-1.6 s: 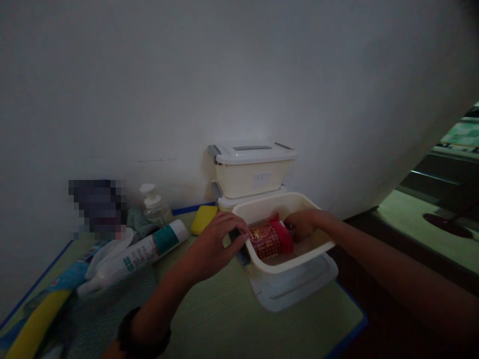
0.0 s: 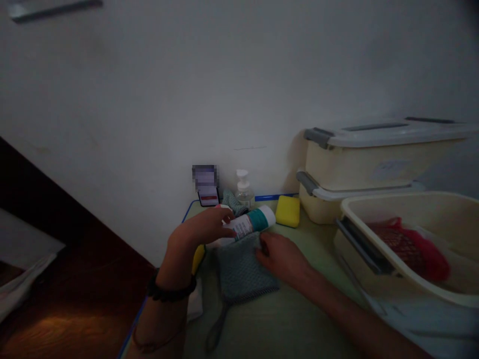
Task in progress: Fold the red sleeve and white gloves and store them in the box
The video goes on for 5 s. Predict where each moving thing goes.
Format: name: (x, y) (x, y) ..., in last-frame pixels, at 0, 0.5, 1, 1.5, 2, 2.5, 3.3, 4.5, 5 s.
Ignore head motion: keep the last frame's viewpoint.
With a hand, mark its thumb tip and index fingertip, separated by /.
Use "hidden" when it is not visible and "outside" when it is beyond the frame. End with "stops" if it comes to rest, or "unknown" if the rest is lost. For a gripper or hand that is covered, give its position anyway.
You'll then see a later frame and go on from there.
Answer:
folded white gloves: hidden (465, 263) (465, 263) (465, 263) (437, 264) (321, 279) (343, 292) stops
cream plastic storage box: (415, 251) (415, 251) (428, 252) (423, 250) (374, 252) (292, 276) (285, 271) (319, 315) (319, 315)
white box lid with gray handle: (427, 324) (427, 324) (427, 324) (427, 324) (427, 324) (427, 324) (437, 302) (396, 234) (295, 204)
left hand: (234, 235)/(234, 223) (265, 227)/(264, 225) (335, 248)/(331, 223) (360, 259)/(347, 226) (267, 220)/(271, 185) (241, 215)/(245, 220) (257, 221)/(253, 216) (253, 178)/(266, 184) (229, 184)/(226, 164)
right hand: (259, 250)/(260, 253) (295, 240)/(291, 237) (430, 200)/(417, 192) (468, 215)/(452, 214) (427, 203)/(390, 195) (330, 229)/(322, 226) (414, 287)/(384, 270) (380, 224)/(363, 210) (342, 193)/(329, 170)

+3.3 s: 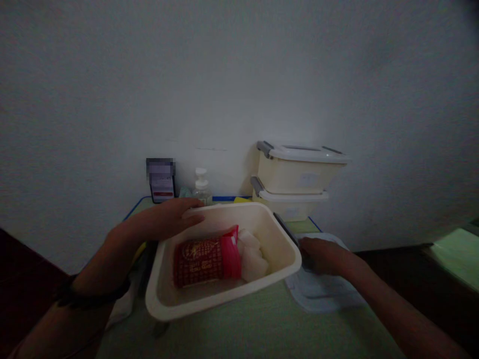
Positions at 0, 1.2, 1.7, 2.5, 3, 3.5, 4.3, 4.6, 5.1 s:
cream plastic storage box: (223, 259) (231, 282) stops
white box lid with gray handle: (326, 274) (284, 217) (229, 196) (233, 193) (230, 196) (224, 196) (229, 195) (234, 204) (247, 217)
left hand: (205, 216)/(205, 213) (200, 173)/(216, 182) (179, 177)/(182, 160) (203, 192)/(207, 174) (212, 198)/(217, 185) (213, 202)/(210, 191) (223, 207)/(212, 191) (212, 205)/(212, 190) (193, 190)/(194, 177)
right hand: (317, 267)/(302, 257) (286, 214)/(278, 204) (264, 190)/(260, 173) (282, 164)/(283, 146) (271, 168)/(276, 140) (272, 171)/(279, 140) (274, 167)/(280, 136) (282, 171)/(287, 147) (280, 181)/(277, 166)

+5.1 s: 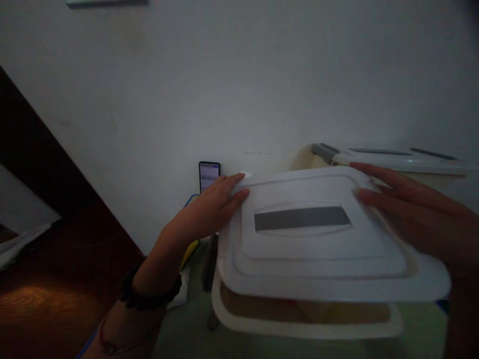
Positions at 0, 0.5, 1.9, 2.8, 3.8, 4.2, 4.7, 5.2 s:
white box lid with gray handle: (311, 229) (295, 248) (292, 259) (296, 256) (305, 215) (306, 207) (298, 234) (296, 244)
left hand: (247, 192)/(245, 179) (247, 201)/(249, 202) (256, 207)/(249, 221) (244, 203)/(232, 223) unknown
right hand: (355, 190)/(346, 170) (335, 211)/(321, 212) (325, 219)/(321, 220) (319, 216)/(314, 223) (361, 178)/(348, 173) (366, 178)/(359, 169) (336, 203)/(335, 211) (333, 208)/(334, 216)

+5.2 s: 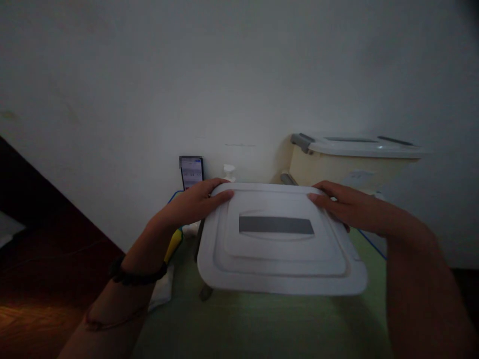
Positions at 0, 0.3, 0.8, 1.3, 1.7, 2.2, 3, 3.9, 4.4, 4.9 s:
white box lid with gray handle: (277, 233) (275, 234) (272, 238) (271, 241) (271, 244) stops
left hand: (234, 193)/(234, 189) (234, 193)/(233, 198) (234, 198)/(230, 205) (235, 201)/(232, 207) (236, 198)/(229, 211) unknown
right hand: (310, 198)/(312, 204) (305, 196)/(306, 203) (299, 198)/(303, 207) (296, 204)/(303, 214) (295, 206)/(300, 215) (296, 207)/(300, 215) (276, 209)/(275, 210) (286, 248)/(276, 213) (283, 237)/(283, 233) (282, 236)/(285, 233)

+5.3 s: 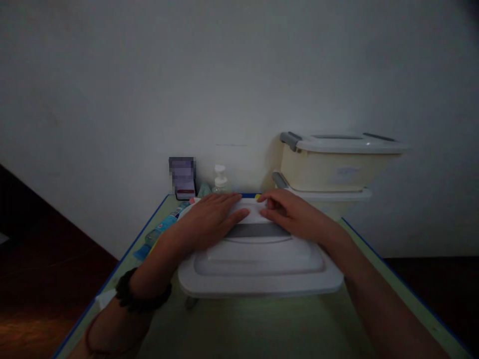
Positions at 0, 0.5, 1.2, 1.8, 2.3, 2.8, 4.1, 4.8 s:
left hand: (246, 214)/(242, 199) (217, 218)/(218, 200) (210, 222)/(209, 207) (201, 229)/(211, 207) (191, 241)/(213, 204) (191, 239)/(216, 203) (205, 234)/(221, 201) (210, 219)/(214, 202)

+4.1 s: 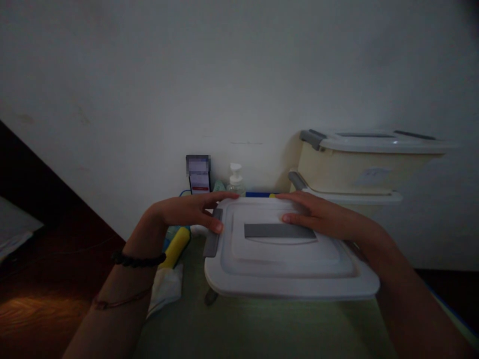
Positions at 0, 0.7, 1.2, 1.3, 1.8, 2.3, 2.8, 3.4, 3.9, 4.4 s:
left hand: (225, 230)/(238, 198) (229, 215)/(231, 199) (226, 211)/(229, 204) (226, 211)/(232, 204) (235, 204)/(234, 202) (247, 180)/(249, 190) (277, 233)/(279, 222) (274, 234)/(276, 224) (279, 234)/(282, 226) (273, 236)/(283, 226)
right hand: (283, 219)/(274, 199) (283, 219)/(274, 199) (283, 218)/(274, 199) (283, 218)/(274, 199) (282, 219)/(275, 199) (281, 219)/(272, 198) (316, 217)/(304, 196) (335, 219)/(323, 230) (338, 222)/(321, 226) (339, 224)/(319, 218)

